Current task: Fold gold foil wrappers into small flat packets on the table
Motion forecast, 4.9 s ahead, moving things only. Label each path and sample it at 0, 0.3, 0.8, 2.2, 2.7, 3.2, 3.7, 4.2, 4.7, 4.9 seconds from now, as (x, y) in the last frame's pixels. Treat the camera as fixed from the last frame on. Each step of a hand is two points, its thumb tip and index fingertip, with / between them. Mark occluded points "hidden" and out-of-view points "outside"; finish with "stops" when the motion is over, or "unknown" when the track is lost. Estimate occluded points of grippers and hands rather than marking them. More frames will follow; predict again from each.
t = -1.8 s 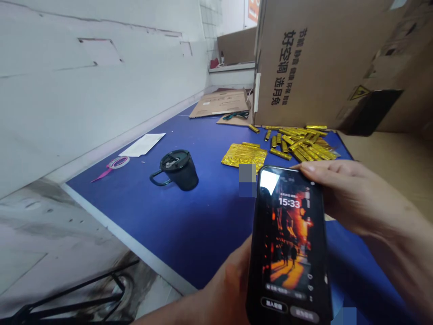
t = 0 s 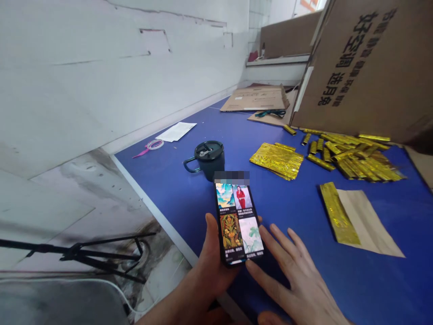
smartphone in pink case: (238, 219) (243, 224) (249, 217) (260, 220) (259, 217) (167, 196) (169, 171) (174, 165) (175, 170) (175, 170)
gold foil sheet with tan backing: (357, 218) (357, 218) (357, 218) (357, 218) (357, 218) (357, 218) (350, 205) (362, 215) (334, 226) (338, 225)
left hand: (211, 211)/(254, 216) (216, 216)/(260, 219) (222, 209)/(267, 217) (214, 224)/(282, 218) (208, 211)/(283, 206) (167, 198)/(170, 184) (175, 178)/(166, 165) (180, 164)/(166, 157) (312, 268)/(319, 242) (336, 297)/(330, 238)
right hand: (259, 306)/(245, 264) (265, 263)/(263, 223) (269, 294)/(255, 264) unknown

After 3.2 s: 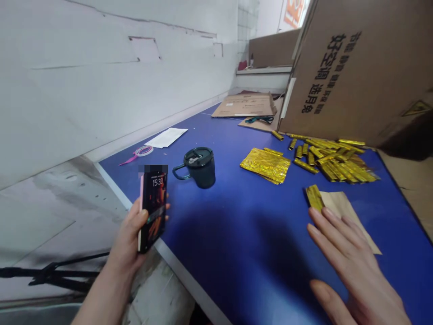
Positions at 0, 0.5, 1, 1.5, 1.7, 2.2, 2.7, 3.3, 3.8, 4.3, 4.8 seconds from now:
smartphone in pink case: (154, 208) (158, 180) (163, 173) (163, 179) stops
gold foil sheet with tan backing: (337, 207) (333, 207) (344, 217) (320, 229) (323, 228) (323, 239) (320, 255) (325, 240) (320, 246) (323, 245) (328, 242)
left hand: (153, 209)/(157, 194) (163, 186)/(154, 173) (169, 172)/(155, 165) (300, 273)/(306, 246) (324, 301)/(317, 241) (309, 245)/(307, 224) (300, 242)/(320, 236) (322, 254)/(307, 252) (303, 249)/(308, 250) (298, 252)/(314, 246) (316, 259)/(334, 251)

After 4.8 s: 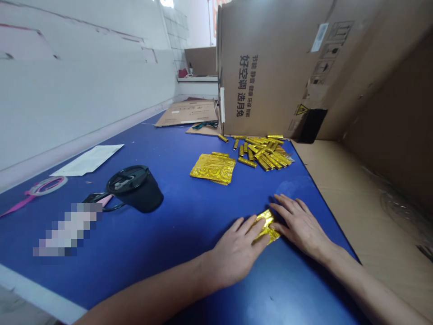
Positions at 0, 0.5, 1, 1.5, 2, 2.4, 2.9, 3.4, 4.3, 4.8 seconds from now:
gold foil sheet with tan backing: (267, 228) (262, 233) (262, 240) (257, 235) (258, 235) (258, 233) (258, 237) (258, 232) stops
left hand: (260, 248)/(271, 234) (271, 262)/(266, 244) (264, 262)/(266, 241) (266, 293)/(264, 252) (263, 297)/(264, 253) (263, 304)/(263, 252) (268, 317)/(263, 250) (268, 319)/(263, 251) stops
right hand: (273, 222)/(269, 207) (273, 212)/(268, 197) (268, 237)/(254, 219) (266, 229)/(250, 214) (265, 230)/(249, 213) (272, 210)/(269, 191) (253, 221)/(241, 209) (267, 206)/(266, 206) (262, 208)/(267, 212) (255, 204)/(257, 208)

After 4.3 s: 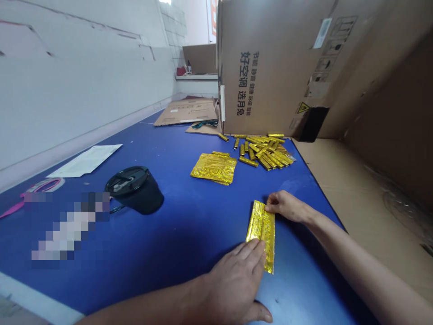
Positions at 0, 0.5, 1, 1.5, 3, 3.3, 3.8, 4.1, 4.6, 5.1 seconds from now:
left hand: outside/(268, 254) (278, 324)/(267, 254) outside/(271, 262) outside/(276, 266) outside/(269, 264) outside/(273, 268) (280, 324)/(272, 260) (280, 320)/(272, 261) (280, 322)/(271, 260) (277, 311)/(272, 262)
right hand: (265, 208)/(270, 212) (258, 204)/(260, 209) (247, 209)/(248, 208) (242, 212)/(245, 205) (249, 198)/(249, 196) (245, 199)/(247, 197) (244, 200)/(245, 199) (262, 193)/(261, 194) (247, 202)/(253, 207) (280, 259)/(270, 248)

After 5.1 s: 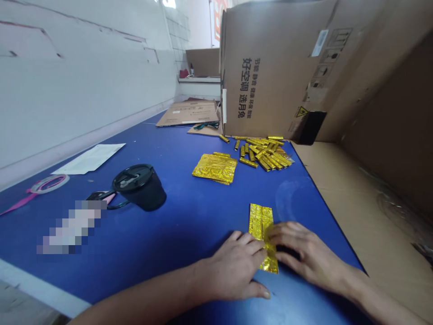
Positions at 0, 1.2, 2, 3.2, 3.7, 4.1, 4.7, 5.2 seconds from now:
gold foil sheet with tan backing: (262, 235) (261, 228) stops
left hand: (274, 301)/(269, 257) (252, 241)/(263, 229) (252, 231)/(264, 224) (251, 241)/(265, 228) (262, 253)/(266, 245) (272, 290)/(269, 245) (273, 293)/(269, 248) (275, 292)/(271, 245)
right hand: (277, 254)/(268, 243) (274, 240)/(269, 249) (274, 238)/(270, 242) (275, 236)/(270, 238) (275, 237)/(270, 239) (274, 236)/(270, 238) (283, 246)/(277, 247) (275, 237)/(280, 243)

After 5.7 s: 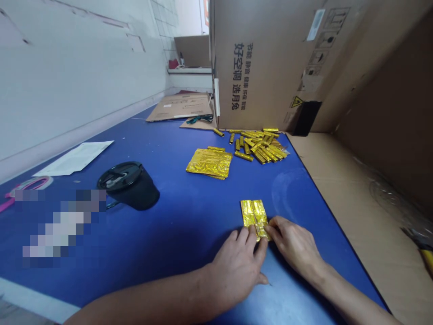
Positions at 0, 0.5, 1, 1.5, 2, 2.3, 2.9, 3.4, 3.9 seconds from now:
gold foil sheet with tan backing: (255, 219) (256, 220) (256, 220) (257, 221) (265, 224) (265, 223) (265, 225) (269, 230) (258, 230)
left hand: (270, 284)/(266, 237) (270, 282)/(265, 239) (259, 292)/(257, 239) (258, 291)/(253, 239) (254, 250)/(252, 229) (267, 282)/(262, 235) (266, 289)/(261, 235) (255, 263)/(261, 238) (254, 255)/(258, 233)
right hand: (272, 227)/(271, 233) (273, 230)/(269, 232) (265, 267)/(258, 237) (269, 272)/(261, 238) (257, 287)/(253, 247) (259, 286)/(253, 246) (264, 299)/(258, 258) (264, 306)/(251, 257) (266, 248)/(257, 228)

